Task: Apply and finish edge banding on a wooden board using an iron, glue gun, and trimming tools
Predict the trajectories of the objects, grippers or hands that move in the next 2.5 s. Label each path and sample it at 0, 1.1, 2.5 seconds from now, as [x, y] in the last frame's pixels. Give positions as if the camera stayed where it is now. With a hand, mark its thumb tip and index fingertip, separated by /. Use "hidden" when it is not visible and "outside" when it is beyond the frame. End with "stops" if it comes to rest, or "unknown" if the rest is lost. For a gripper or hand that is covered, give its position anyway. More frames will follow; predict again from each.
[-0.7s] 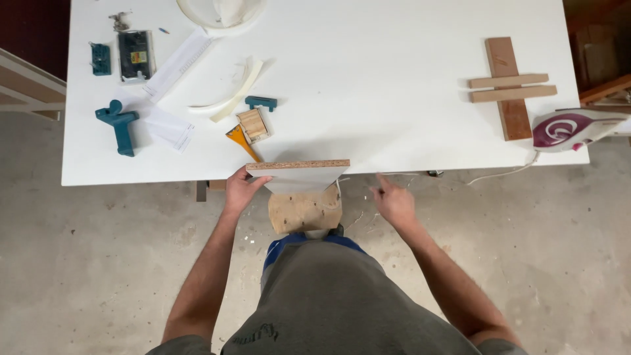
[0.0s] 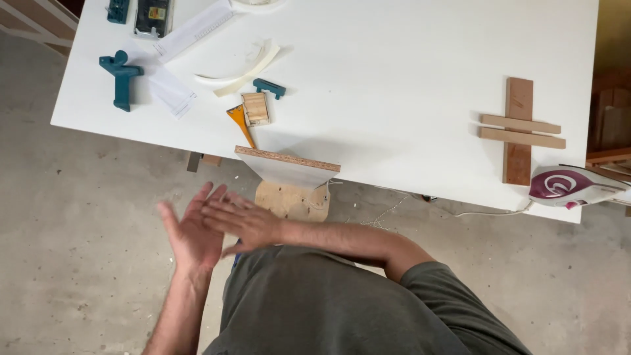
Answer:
white edge banding strip: [244, 73] [230, 29] [280, 154]
left hand: [171, 201]/[209, 183] [224, 60]/[221, 54] [236, 142]/[238, 144]
right hand: [221, 255]/[202, 216] [347, 198]/[347, 202] [333, 165]/[329, 159]

